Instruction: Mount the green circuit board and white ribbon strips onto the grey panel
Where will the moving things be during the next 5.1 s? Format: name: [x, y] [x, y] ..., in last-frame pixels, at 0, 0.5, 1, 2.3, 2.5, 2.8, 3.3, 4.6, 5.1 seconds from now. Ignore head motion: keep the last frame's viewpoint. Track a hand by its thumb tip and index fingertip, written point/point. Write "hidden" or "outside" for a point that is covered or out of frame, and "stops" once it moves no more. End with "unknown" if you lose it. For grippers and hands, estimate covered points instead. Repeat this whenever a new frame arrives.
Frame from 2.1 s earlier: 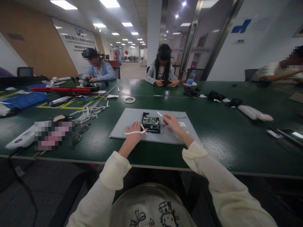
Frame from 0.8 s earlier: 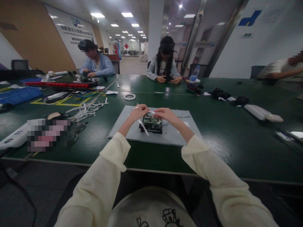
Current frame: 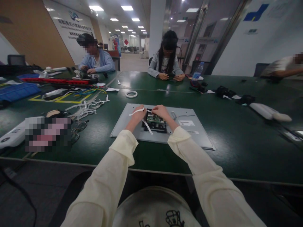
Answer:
grey panel: [161, 126] [161, 126] [161, 126] [161, 126] [161, 126] [161, 126] [161, 126] [163, 128] [177, 124]
green circuit board in black frame: [155, 121] [155, 121] [155, 121] [155, 121] [155, 121] [155, 121] [155, 121] [155, 121] [165, 114]
long white ribbon strip: [136, 112] [138, 111] [138, 111] [166, 120] [166, 126] [165, 128] [164, 129] [159, 134] hidden
left hand: [145, 109]/[145, 110] [145, 110]/[145, 111] [145, 111]/[144, 110] [163, 116]/[159, 126] [163, 127]/[160, 135] [161, 131]/[158, 135] [161, 133]/[158, 135] [152, 132]/[152, 138] [155, 134]/[154, 140]
right hand: [153, 112]/[152, 112] [153, 112]/[152, 112] [154, 113]/[155, 111] [172, 120]/[176, 126] [171, 123]/[176, 129] [168, 124]/[172, 129] [168, 126]/[171, 129] [159, 143]/[154, 129] [163, 128]/[163, 119]

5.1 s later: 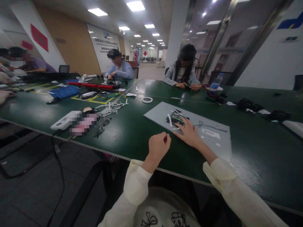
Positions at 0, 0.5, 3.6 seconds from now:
grey panel: [189, 129] [227, 133] [247, 128]
green circuit board in black frame: [178, 120] [216, 123] hidden
left hand: [167, 135]/[166, 141] [170, 136]/[168, 143] [172, 139]/[170, 145]
right hand: [175, 132]/[176, 125] [202, 125]/[207, 123] unknown

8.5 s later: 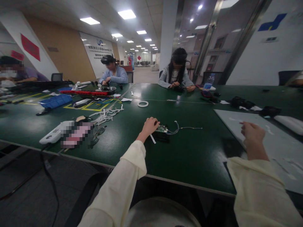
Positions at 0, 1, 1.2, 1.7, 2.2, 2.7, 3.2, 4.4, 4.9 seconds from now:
grey panel: [265, 144] [265, 144] [265, 144] [265, 144] [265, 144] [267, 147] [262, 146] [254, 143] [225, 136]
green circuit board in black frame: [161, 131] [159, 133] [159, 134] [160, 131] [160, 131] [161, 131] [159, 130] [157, 127] [156, 123]
left hand: [159, 122]/[158, 124] [158, 124]/[160, 122] [158, 122]/[159, 123] [158, 121]/[156, 120] [156, 122]/[152, 119] [159, 125]/[155, 122] [158, 124]/[155, 123] [155, 121]/[153, 123] [153, 117]/[152, 121]

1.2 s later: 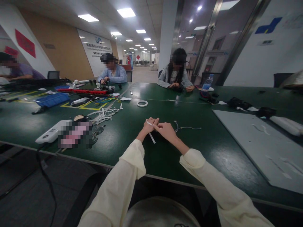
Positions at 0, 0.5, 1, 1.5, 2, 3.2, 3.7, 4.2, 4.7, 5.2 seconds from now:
grey panel: [263, 144] [263, 144] [263, 144] [264, 145] [259, 145] [251, 143] [224, 136] [203, 132] [198, 132] [194, 133]
green circuit board in black frame: [159, 134] [160, 131] [160, 131] [160, 130] [159, 130] [157, 127] [155, 123] [150, 117] [147, 116] [153, 119]
long white ribbon strip: [150, 123] [150, 124] [149, 124] [151, 125] [150, 124] [149, 124] [146, 121] [140, 118] [137, 118] [142, 119]
left hand: [158, 122]/[158, 123] [157, 121]/[155, 119] [156, 121]/[152, 119] [159, 125]/[154, 122] [157, 124]/[155, 123] [155, 120]/[153, 123] [153, 116]/[152, 121] [146, 110]/[146, 116] [144, 109]/[143, 115] [149, 111]/[149, 116]
right hand: [154, 126]/[157, 131] [190, 116]/[193, 113] [210, 126]/[218, 126] [211, 125]/[217, 124] [213, 125]/[216, 122] [203, 124]/[205, 123] [188, 123]/[186, 124] [175, 127]/[173, 127] [173, 128]/[174, 121] [172, 130]/[168, 126]

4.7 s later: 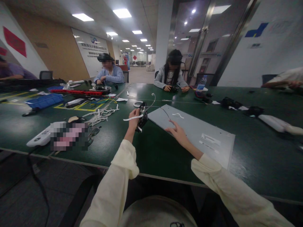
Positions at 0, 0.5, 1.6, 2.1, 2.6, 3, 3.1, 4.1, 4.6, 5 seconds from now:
grey panel: [192, 131] [188, 132] [164, 136] stops
green circuit board in black frame: [143, 116] [149, 119] [163, 132] [164, 134] [164, 134] [164, 134] [164, 135] [162, 134] stops
long white ribbon strip: [133, 118] [138, 119] [153, 128] [156, 129] [157, 130] [157, 130] [157, 130] [152, 127] [148, 125] [147, 124]
left hand: [140, 109]/[139, 115] [145, 111]/[145, 117] [160, 123]/[158, 126] [162, 123]/[159, 126] [163, 125]/[159, 125] [164, 125]/[161, 123] [164, 125]/[162, 123] [153, 121]/[155, 116] [149, 123]/[152, 116] [151, 122]/[153, 122]
right hand: [169, 128]/[169, 121] [167, 129]/[164, 126] [172, 165]/[160, 161] [180, 127]/[170, 126] [188, 126]/[187, 127] [190, 128]/[191, 125] [189, 128]/[190, 125] [183, 127]/[181, 123] stops

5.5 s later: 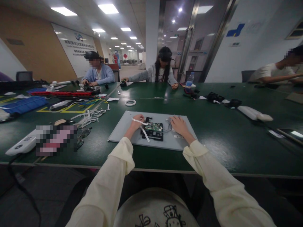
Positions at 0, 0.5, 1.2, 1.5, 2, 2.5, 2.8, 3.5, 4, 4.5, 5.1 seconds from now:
short white ribbon strip: hidden [139, 113] hidden hidden hidden hidden hidden [153, 127] [154, 121] stops
long white ribbon strip: [139, 122] [133, 118] [132, 120] [131, 120] [129, 120] [128, 120] [129, 119] [136, 124] [137, 134] [141, 143] [141, 142]
left hand: [143, 119]/[144, 120] [136, 115]/[138, 115] [135, 115]/[137, 115] [135, 116]/[137, 116] [133, 117]/[135, 116] [134, 116]/[133, 112] [140, 114]/[140, 111] [153, 128]/[157, 124] [143, 125]/[143, 125] [148, 138]/[144, 129] [150, 140]/[142, 127]
right hand: [172, 122]/[170, 118] [172, 122]/[170, 118] [163, 123]/[162, 119] [156, 141]/[151, 126] [156, 139]/[152, 125] [156, 139]/[152, 125] [156, 139]/[152, 123] [156, 127]/[155, 131] [157, 124]/[157, 127] stops

